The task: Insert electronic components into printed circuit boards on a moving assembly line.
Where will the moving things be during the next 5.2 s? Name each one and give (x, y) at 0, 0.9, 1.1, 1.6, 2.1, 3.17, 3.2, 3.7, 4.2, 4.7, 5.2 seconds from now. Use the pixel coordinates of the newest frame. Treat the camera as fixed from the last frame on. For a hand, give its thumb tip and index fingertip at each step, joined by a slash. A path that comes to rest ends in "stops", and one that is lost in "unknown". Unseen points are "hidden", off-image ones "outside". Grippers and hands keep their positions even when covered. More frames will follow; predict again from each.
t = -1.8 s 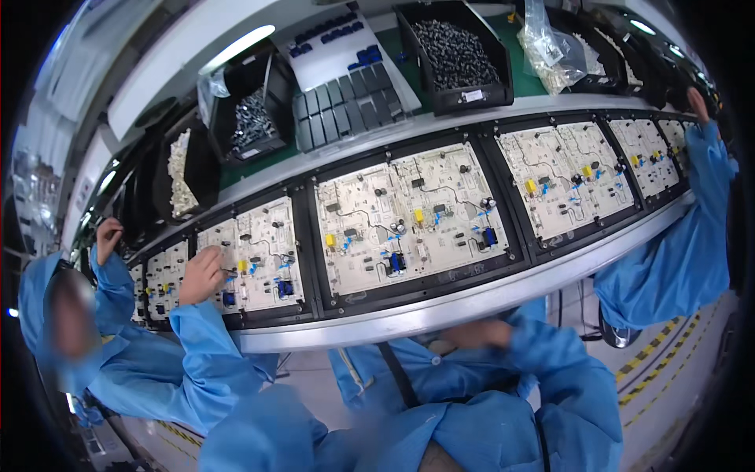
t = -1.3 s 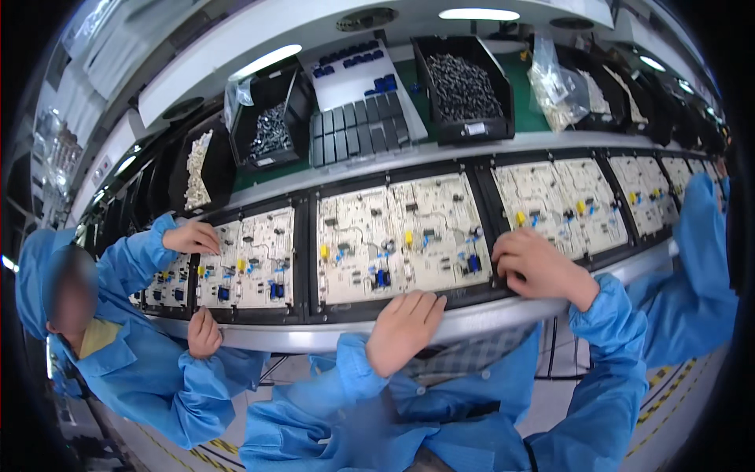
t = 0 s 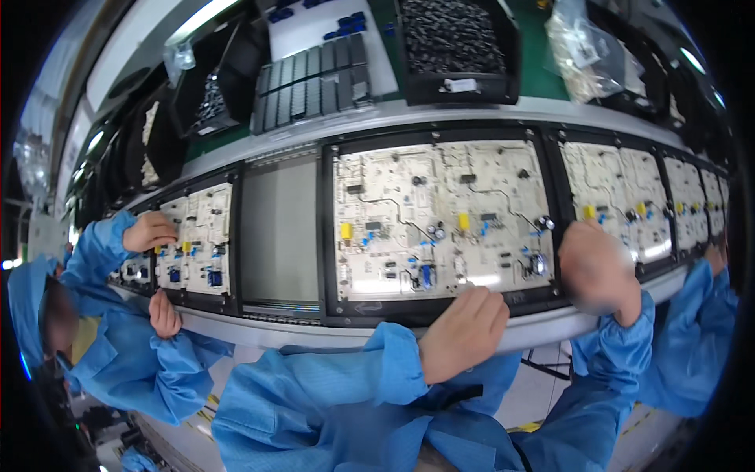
left hand: (490, 328)/(501, 304) (270, 88)/(272, 68) (273, 88)/(275, 74) (338, 131)/(346, 111) (332, 128)/(344, 114) (349, 100)/(345, 87) (350, 102)/(346, 89) (278, 46)/(274, 43) (267, 84)/(259, 82) (241, 47)/(235, 60) (259, 117)/(253, 95)
right hand: (576, 273)/(574, 269) (551, 260)/(545, 236) (550, 258)/(543, 235) (557, 246)/(549, 223) (553, 250)/(549, 227) (546, 135)/(547, 118) (540, 92)/(541, 80) (413, 86)/(415, 82) (427, 89)/(424, 90) (488, 8)/outside (497, 43)/(489, 27)

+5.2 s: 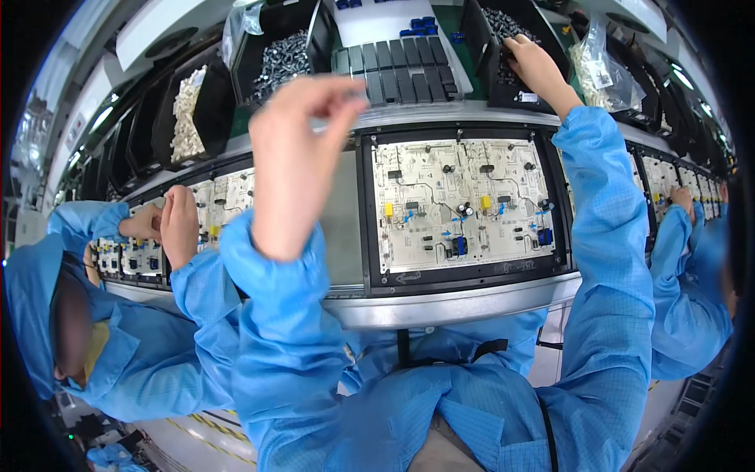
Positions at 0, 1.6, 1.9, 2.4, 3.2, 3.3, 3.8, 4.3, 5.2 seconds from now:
black and silver capacitor: (352, 94) (360, 263) (373, 266) (394, 275) (576, 210) (571, 199) (564, 204) (567, 203) (600, 241)
small black capacitor: hidden hidden hidden hidden (593, 152) (595, 155) (598, 169) stops
left hand: (358, 105)/(355, 87) (360, 265)/(362, 249) (373, 272)/(371, 257) (391, 279)/(388, 270) (576, 221)/(579, 204) (574, 210)/(576, 193) (565, 213)/(567, 195) (568, 211)/(570, 192) (598, 249)/(601, 237)
right hand: (512, 60)/(506, 45) (476, 246)/(470, 230) (475, 246)/(467, 227) (524, 203)/(508, 200) (595, 155)/(596, 148) (598, 160)/(597, 154) (598, 170)/(596, 165) (599, 171)/(597, 163) (562, 78)/(558, 72)

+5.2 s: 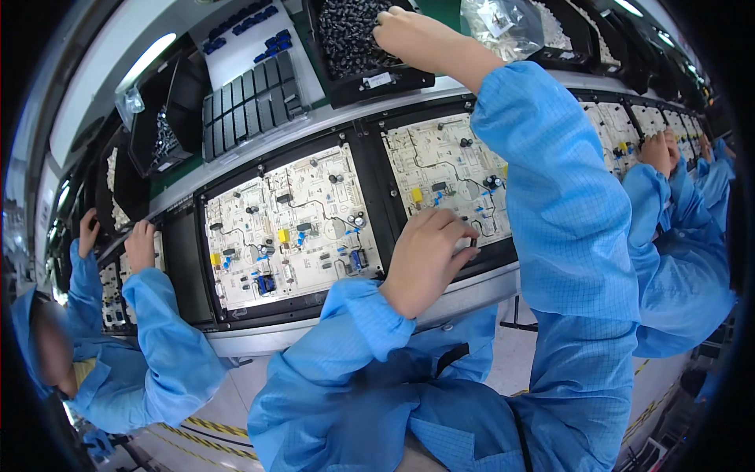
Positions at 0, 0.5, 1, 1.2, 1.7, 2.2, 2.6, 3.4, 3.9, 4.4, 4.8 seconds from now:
black and silver capacitor: (473, 242) (476, 233) (474, 230) (473, 225) (470, 211) stops
small black capacitor: hidden (483, 61) (513, 77) (527, 104) (531, 125) (531, 127) (534, 129) hidden hidden (528, 127) (528, 127)
black rectangular relay: hidden hidden hidden hidden hidden hidden hidden hidden (377, 121) (421, 158) (417, 146)
blue and black transformer: hidden hidden hidden hidden hidden hidden hidden hidden (270, 13) (540, 177) (510, 220)
left hand: (470, 253)/(471, 238) (475, 242)/(474, 230) (472, 238)/(475, 226) (472, 242)/(478, 227) (312, 122)/(301, 108) (270, 85)/(259, 72) (282, 88)/(276, 76) (305, 91)/(295, 92) (373, 125)/(377, 123) (420, 165)/(418, 153) (421, 150)/(415, 145)
right hand: (395, 46)/(389, 41) (478, 64)/(478, 57) (510, 78)/(510, 70) (526, 104)/(522, 96) (533, 128)/(528, 122) (532, 132)/(529, 125) (533, 135)/(531, 123) (303, 40)/(302, 41) (278, 22)/(270, 8) (547, 172)/(535, 165) (517, 230)/(508, 204)

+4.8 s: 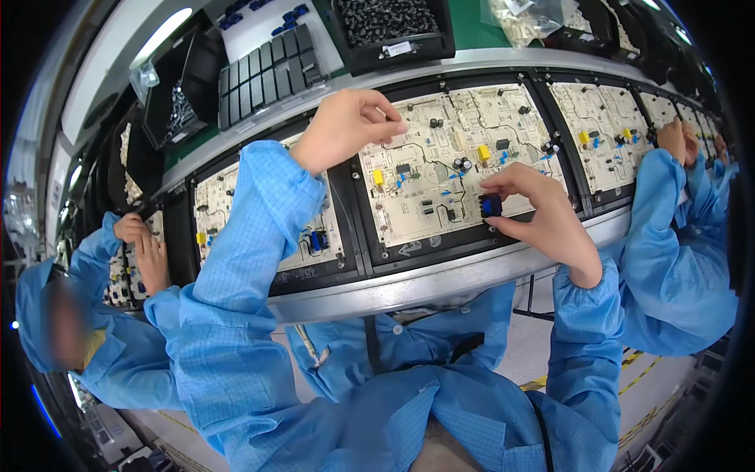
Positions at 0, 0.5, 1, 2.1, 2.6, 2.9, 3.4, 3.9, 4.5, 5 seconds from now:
black rectangular relay: (398, 123) (384, 111) (377, 123) (394, 124) (385, 122) (379, 128) (383, 133) (389, 147) (379, 134) (377, 136)
blue and black transformer: (490, 205) (465, 202) (470, 211) (472, 196) (463, 201) (465, 199) (458, 201) stops
left hand: (400, 127)/(396, 123) (386, 116)/(385, 100) (382, 128)/(384, 107) (394, 121)/(393, 107) (384, 121)/(382, 107) (378, 125)/(379, 116) (384, 132)/(384, 119) (388, 145)/(387, 138) (375, 136)/(375, 129) (375, 139)/(374, 130)
right hand: (500, 217)/(489, 187) (483, 217)/(468, 191) (490, 222)/(474, 198) (490, 214)/(476, 188) (489, 211)/(469, 186) (488, 209)/(470, 185) (479, 211)/(464, 188) (470, 153)/(458, 120) (439, 1)/outside (455, 4)/(447, 0)

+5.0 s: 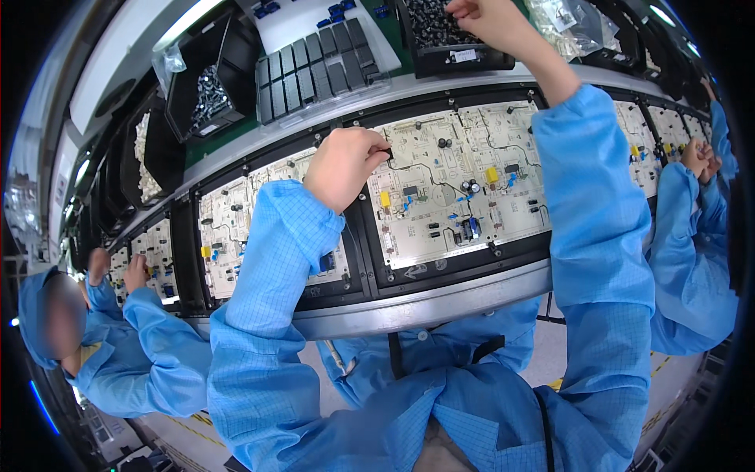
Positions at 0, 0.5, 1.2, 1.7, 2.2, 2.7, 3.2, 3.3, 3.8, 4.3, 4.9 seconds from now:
small black capacitor: (449, 12) (552, 122) (510, 112) (466, 14) hidden hidden hidden hidden hidden hidden hidden
black rectangular relay: hidden hidden (333, 58) (327, 46) (378, 125) (376, 142) (482, 152) (489, 143) (503, 113) (505, 123) (493, 123)
blue and black transformer: hidden hidden hidden hidden hidden hidden (548, 108) (562, 153) (560, 198) stops
left hand: (384, 157)/(383, 147) (386, 149)/(382, 133) (332, 64)/(326, 58) (327, 51)/(324, 48) (380, 136)/(381, 121) (379, 159)/(383, 134) (471, 163)/(480, 148) (477, 150)/(483, 133) (499, 121)/(503, 101) (494, 127)/(500, 112) (485, 125)/(488, 112)
right hand: (466, 18)/(458, 14) (552, 126)/(558, 117) (520, 111)/(518, 105) (472, 15)/(465, 5) outside outside (552, 125)/(541, 99) (565, 170)/(556, 142) (561, 211)/(559, 187) (557, 213)/(552, 189) (564, 214)/(557, 188)

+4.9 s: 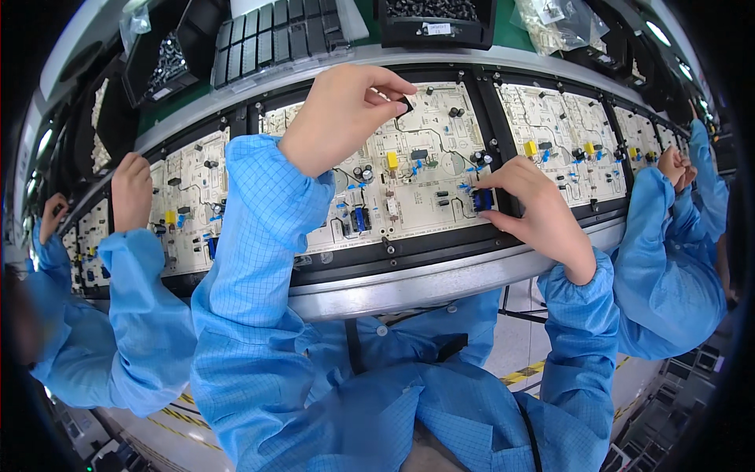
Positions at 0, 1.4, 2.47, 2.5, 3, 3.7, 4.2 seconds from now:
black rectangular relay: (403, 105) (396, 114) (394, 120) stops
small black capacitor: hidden hidden hidden hidden (509, 26) (555, 110) (551, 115)
left hand: (401, 108)/(409, 94) (389, 114)/(397, 105) (230, 4)/(225, 6) (211, 15)/(207, 17) (201, 50)/(199, 49) (189, 35)/(186, 40) (191, 33)/(188, 28)
right hand: (493, 215)/(485, 185) (472, 68)/(473, 44) outside outside (514, 31)/(519, 20) (559, 114)/(558, 109) (554, 116)/(555, 112)

